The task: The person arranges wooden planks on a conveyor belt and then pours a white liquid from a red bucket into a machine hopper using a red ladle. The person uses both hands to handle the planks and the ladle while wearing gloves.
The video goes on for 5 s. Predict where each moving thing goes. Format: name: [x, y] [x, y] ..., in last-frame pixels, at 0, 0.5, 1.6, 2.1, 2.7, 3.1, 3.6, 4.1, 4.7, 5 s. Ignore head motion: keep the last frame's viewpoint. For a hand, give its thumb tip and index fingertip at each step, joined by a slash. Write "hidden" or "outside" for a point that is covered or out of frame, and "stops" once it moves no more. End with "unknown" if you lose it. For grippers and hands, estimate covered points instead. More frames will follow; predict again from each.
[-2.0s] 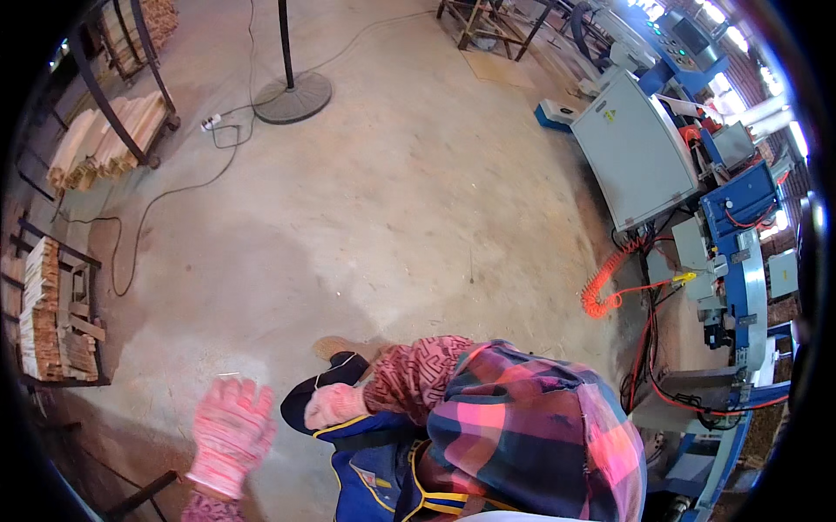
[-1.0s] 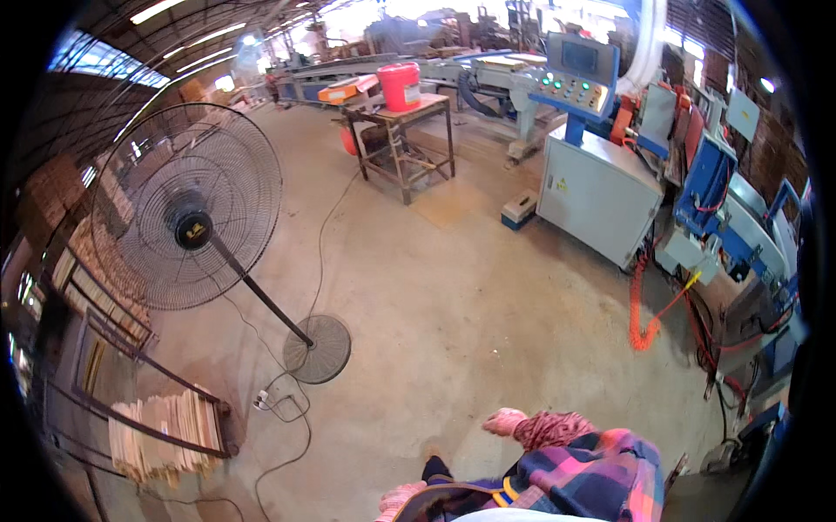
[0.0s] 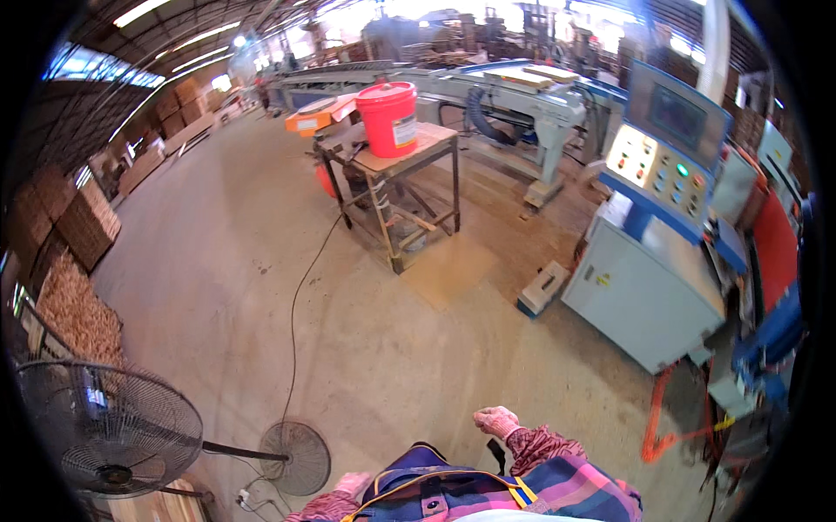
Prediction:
left hand: [371, 485]/[369, 484] [412, 320]/[409, 325] [480, 167]/[483, 169] [562, 127]/[563, 124] [577, 99]/[575, 94] [576, 98]/[571, 98] [568, 98]/[562, 100] [566, 99]/[559, 106] [549, 98]/[546, 107] [546, 97]/[544, 105]
right hand: [475, 428]/[473, 424] [490, 317]/[488, 314] [535, 202]/[534, 205] [588, 191]/[587, 193] [591, 168]/[589, 171] [597, 158]/[595, 160] [595, 138]/[593, 139] [561, 85]/[560, 86] [538, 81]/[538, 83] [536, 78]/[535, 81]

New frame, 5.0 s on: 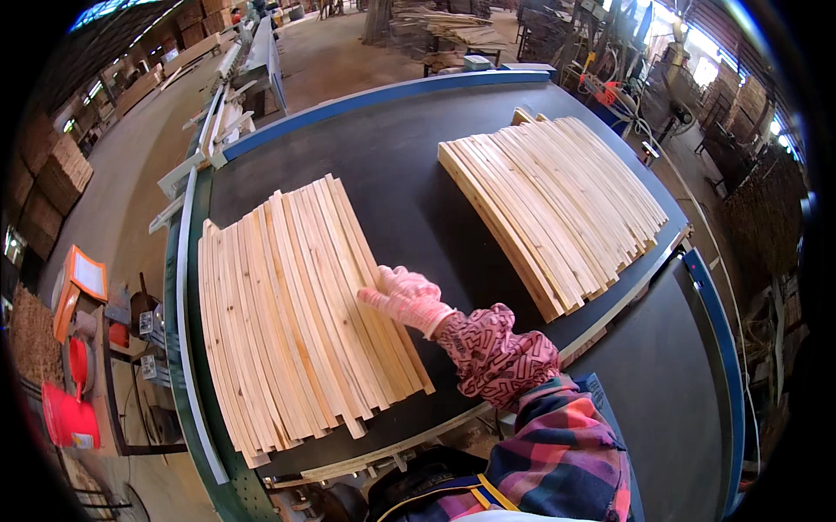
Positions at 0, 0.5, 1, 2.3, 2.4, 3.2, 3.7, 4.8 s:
light wooden plank: [381, 278] [386, 282] [405, 260] [433, 225] [416, 248] hidden hidden hidden
left hand: [231, 510]/[235, 503] [230, 508]/[234, 502] outside outside outside outside outside outside
right hand: [363, 293]/[385, 277] [361, 298]/[387, 271] [407, 255]/[411, 255] [428, 228]/[436, 213] [405, 241]/[417, 232] [113, 470]/[80, 424] unknown

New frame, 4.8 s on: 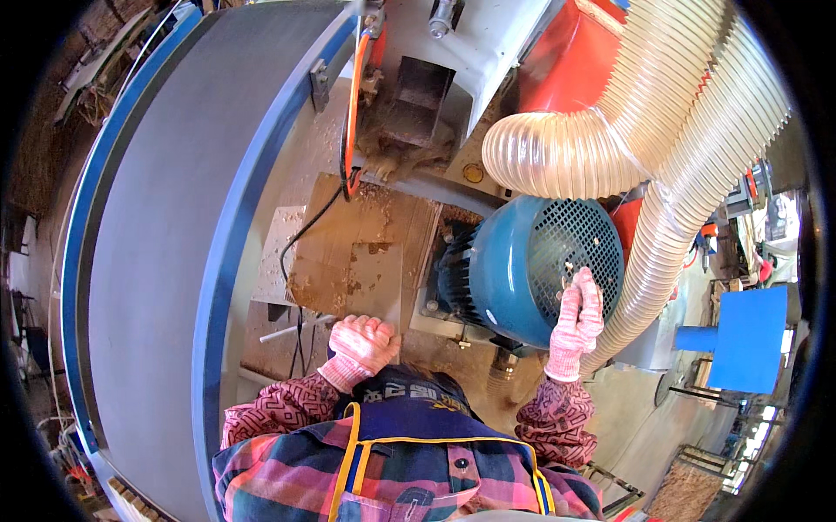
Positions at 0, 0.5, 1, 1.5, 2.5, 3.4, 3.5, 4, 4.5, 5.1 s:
small flat brown plate: [375, 271] [382, 250] [349, 270] hidden hidden hidden hidden hidden hidden hidden
left hand: [393, 338]/[387, 334] [360, 269]/[356, 261] [372, 325]/[368, 324] [482, 394]/[476, 386] [503, 462]/[499, 457] [600, 461]/[596, 456] [615, 462]/[611, 455] [608, 487]/[604, 481] [610, 484]/[607, 478] [595, 519]/[596, 517]
right hand: [574, 293]/[584, 272] [590, 293]/[604, 275] [607, 380]/[626, 372] [565, 519]/[574, 516] outside [607, 506]/[606, 505] [604, 517]/[604, 517] outside outside outside

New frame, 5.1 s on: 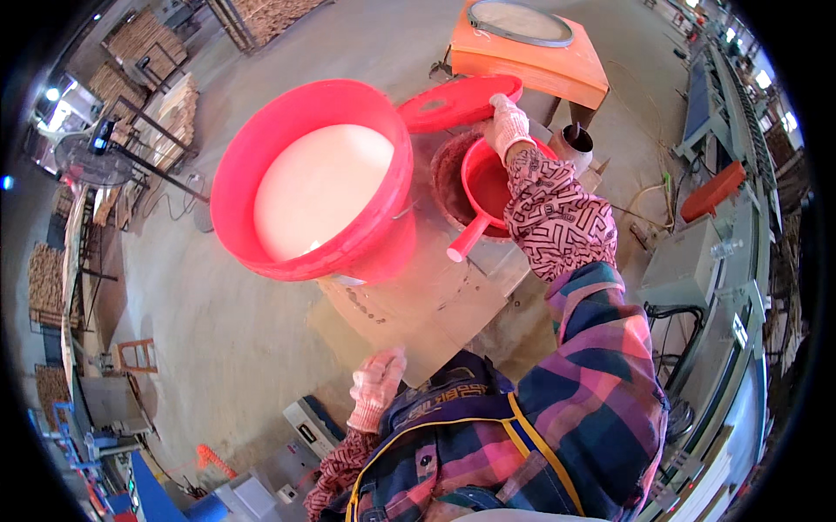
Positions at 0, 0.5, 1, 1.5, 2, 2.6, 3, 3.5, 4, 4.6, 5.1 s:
red plastic bucket: [317, 187] [317, 187] [317, 187] [317, 187] [317, 187] [317, 187] [317, 187] [339, 180] [363, 169] [359, 172] [313, 204]
red bucket lid: [457, 103] [486, 152] stops
red plastic ladle: [494, 185] [494, 185] [521, 185] [537, 184] [527, 240] [297, 336] [202, 351] [209, 311] [229, 289] [226, 287] [229, 300]
left hand: [401, 362]/[395, 349] [457, 243]/[445, 243] [477, 228]/[472, 229] [466, 262]/[487, 262] [477, 335]/[467, 293] [334, 427]/[334, 400] [257, 398]/[262, 395] [259, 357]/[267, 343] [264, 348]/[270, 332] [256, 344]/[262, 330] [260, 350]/[266, 338]
right hand: [478, 119]/[493, 111] [536, 128]/[527, 136] [593, 238]/[580, 236] [534, 280]/[522, 280] [476, 311]/[474, 292] [324, 426]/[318, 398] [444, 215]/[441, 199] [423, 90]/[412, 95] [453, 89]/[441, 92] [442, 87]/[436, 87] [367, 80]/[371, 86]

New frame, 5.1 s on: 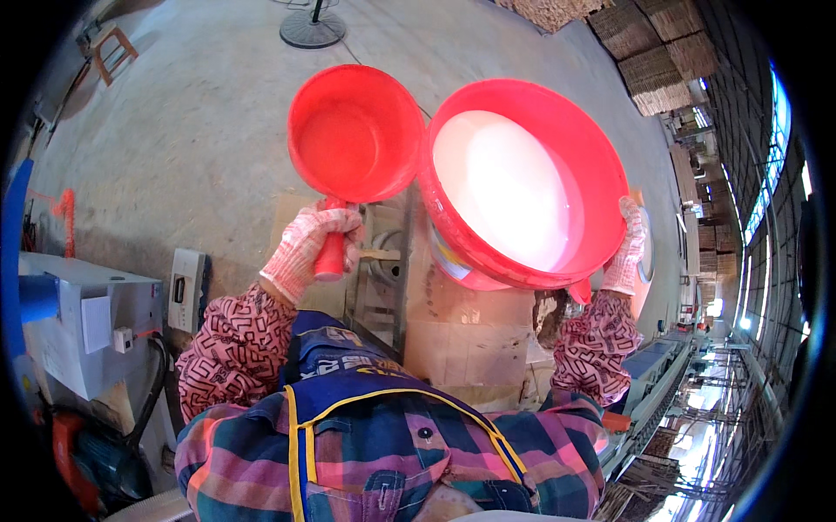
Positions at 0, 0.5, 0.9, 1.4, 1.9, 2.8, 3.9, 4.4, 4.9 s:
red plastic ladle: [357, 134] [353, 134] [366, 141] [366, 140] [377, 142] [369, 158] [361, 196] [360, 202] [360, 205]
left hand: [353, 216]/[357, 209] [361, 211]/[361, 211] [375, 218]/[377, 220] [373, 217]/[377, 220] [382, 220]/[382, 222] [376, 233]/[374, 239] [348, 265]/[353, 262] stops
right hand: [627, 199]/[616, 195] [625, 192]/[614, 185] [632, 197]/[620, 191] [639, 196]/[627, 191] [635, 211]/[630, 202] [633, 205]/[629, 188] [632, 205]/[627, 190] [632, 202]/[627, 186] [633, 199]/[628, 183]

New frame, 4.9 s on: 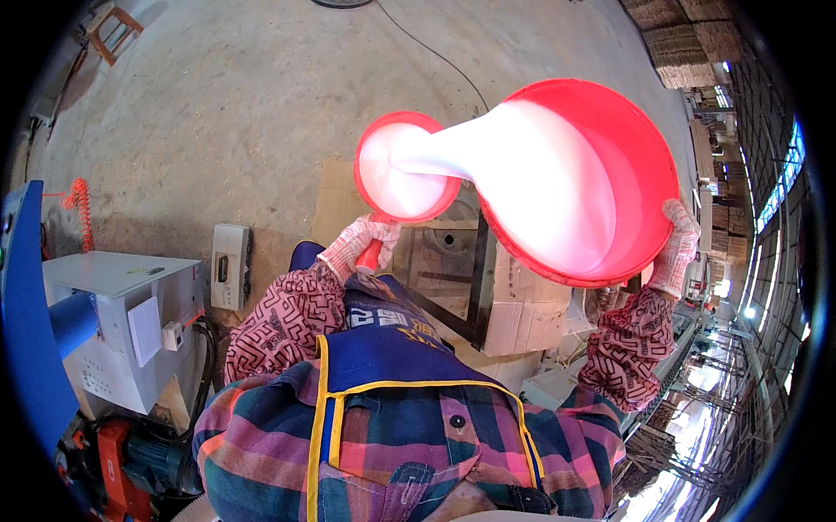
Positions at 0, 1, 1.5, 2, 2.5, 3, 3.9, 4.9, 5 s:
red plastic bucket: [576, 183] [588, 185] [592, 179] [593, 174] [593, 173] stops
red plastic ladle: [408, 167] [427, 162] [424, 158] [431, 158] stops
left hand: [392, 233]/[397, 228] [411, 234]/[416, 229] [416, 231]/[417, 225] [425, 230]/[423, 225] stops
right hand: [673, 201]/[670, 180] [676, 212]/[666, 198] [678, 210]/[671, 197] [681, 205]/[674, 188] [683, 204]/[676, 199] [681, 202]/[677, 196] [684, 203]/[681, 198] stops

